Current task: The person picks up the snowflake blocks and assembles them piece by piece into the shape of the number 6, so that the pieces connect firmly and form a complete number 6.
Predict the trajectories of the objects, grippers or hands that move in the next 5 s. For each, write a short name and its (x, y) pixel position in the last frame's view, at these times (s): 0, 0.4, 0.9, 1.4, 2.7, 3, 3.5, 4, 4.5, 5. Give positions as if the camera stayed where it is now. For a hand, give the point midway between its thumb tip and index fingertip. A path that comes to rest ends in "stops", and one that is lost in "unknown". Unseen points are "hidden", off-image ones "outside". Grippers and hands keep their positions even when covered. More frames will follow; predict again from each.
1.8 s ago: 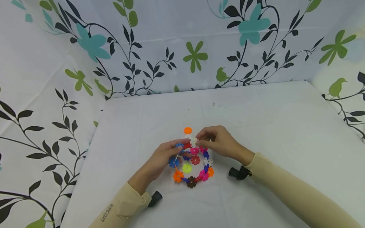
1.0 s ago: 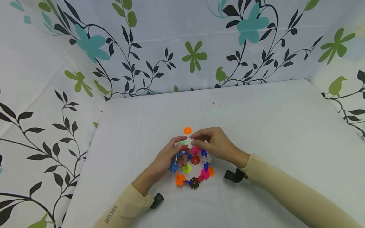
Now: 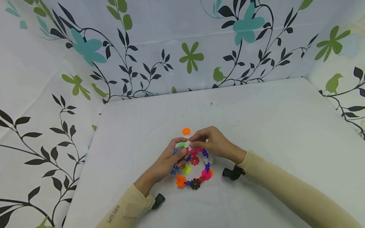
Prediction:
white snowflake block: (188, 145) (189, 143) (185, 146) (187, 147) (177, 147) (178, 148) (179, 148) (179, 148) (181, 148) (183, 148)
red snowflake block: hidden hidden (203, 134) (203, 134) (203, 136) (203, 136) (197, 136) (187, 144) stops
left hand: (183, 144) (183, 141) (180, 145) (181, 147) (174, 144) (173, 145) (174, 146) (175, 146) (177, 146) (178, 146)
right hand: (186, 144) (188, 139) (195, 143) (192, 150) (200, 133) (201, 135) (196, 136) (188, 145) stops

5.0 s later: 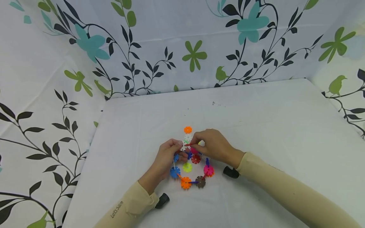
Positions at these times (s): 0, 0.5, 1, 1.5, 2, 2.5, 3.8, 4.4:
left hand: (180, 144) (177, 144) (182, 146) (182, 146) (184, 148) (185, 148) (190, 149) (183, 150)
right hand: (189, 146) (194, 140) (193, 152) (195, 152) (196, 151) (197, 150) (197, 150) (204, 149)

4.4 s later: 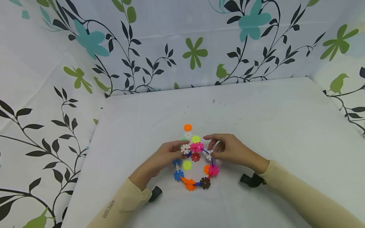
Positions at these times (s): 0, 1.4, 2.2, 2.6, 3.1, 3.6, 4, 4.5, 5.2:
multicolored snowflake block assembly: (195, 166) (176, 143) (179, 149) (181, 159) (186, 165) (190, 167) (192, 168) stops
white snowflake block: (185, 149) (164, 127) (171, 131) (182, 138) (188, 144) (196, 147) (198, 147) stops
red snowflake block: (192, 148) (170, 124) (177, 131) (189, 141) (194, 149) (201, 152) (204, 153) stops
orange snowflake block: (208, 169) (208, 169) (208, 170) (210, 142) (201, 128) (193, 133) (190, 140) stops
left hand: (183, 148) (160, 133) (164, 139) (172, 144) (176, 148) (176, 149) (178, 147) (181, 145) (181, 145)
right hand: (204, 147) (203, 143) (206, 169) (208, 140) (200, 128) (193, 133) (189, 139) stops

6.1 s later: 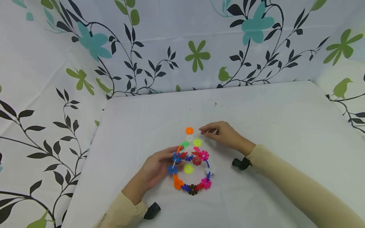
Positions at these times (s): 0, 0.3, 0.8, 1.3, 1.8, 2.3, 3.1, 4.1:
yellow snowflake block: (197, 142) (197, 142) (197, 143) (199, 143) (190, 137) (186, 141) (184, 143) (181, 145)
right hand: (199, 133) (196, 140) (193, 144) (197, 142) (188, 134) (185, 137) (183, 142) (180, 144)

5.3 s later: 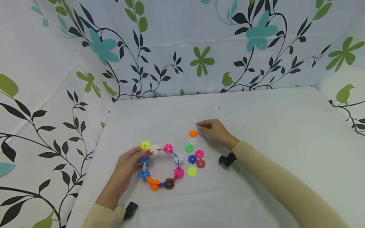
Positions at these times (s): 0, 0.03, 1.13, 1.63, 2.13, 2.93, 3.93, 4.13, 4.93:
multicolored snowflake block assembly: (162, 167) (162, 167) (168, 167) (167, 169) stops
white snowflake block: (155, 149) (154, 149) (162, 149) (164, 150) stops
red snowflake block: (161, 149) (161, 149) (169, 149) (171, 151) (172, 151) (173, 153) (174, 154) (173, 154) (171, 152)
yellow snowflake block: (145, 146) (145, 146) (153, 145) (155, 144) (157, 144) (159, 145) (162, 145) (162, 145) (157, 146)
orange snowflake block: (193, 134) (193, 134) (193, 133) (177, 132) (167, 134) (161, 137) (162, 139) (162, 139) (157, 138)
left hand: (145, 149) (144, 149) (151, 148) (153, 146) (153, 145) (155, 144) (157, 144) (158, 144) (155, 143)
right hand: (194, 127) (194, 127) (190, 131) (177, 131) (167, 133) (161, 136) (161, 138) (160, 138) (177, 118)

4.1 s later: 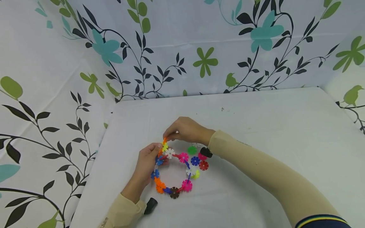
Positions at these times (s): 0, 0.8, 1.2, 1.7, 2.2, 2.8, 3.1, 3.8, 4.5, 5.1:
orange snowflake block: (160, 153) (157, 154) (155, 154) (155, 154) (156, 155) (157, 155) (157, 155) (158, 155) (158, 157) (154, 159)
yellow snowflake block: (165, 146) (160, 147) (158, 148) (157, 148) (160, 148) (161, 148) (161, 149) (163, 149) (161, 151) (155, 152)
orange snowflake block: (165, 141) (161, 140) (158, 140) (159, 140) (160, 140) (161, 139) (160, 140) (162, 141) (162, 143) (157, 143)
white snowflake block: (196, 143) (196, 143) (196, 143) (196, 143) (194, 141) (172, 131) (167, 132) (165, 134) (164, 136) (158, 138)
left hand: (161, 145) (157, 145) (156, 143) (156, 142) (158, 142) (158, 139) (158, 139) (160, 141) (160, 141) (153, 139)
right hand: (163, 140) (180, 119) (188, 134) (192, 143) (191, 140) (170, 128) (166, 128) (163, 130) (161, 130) (186, 132)

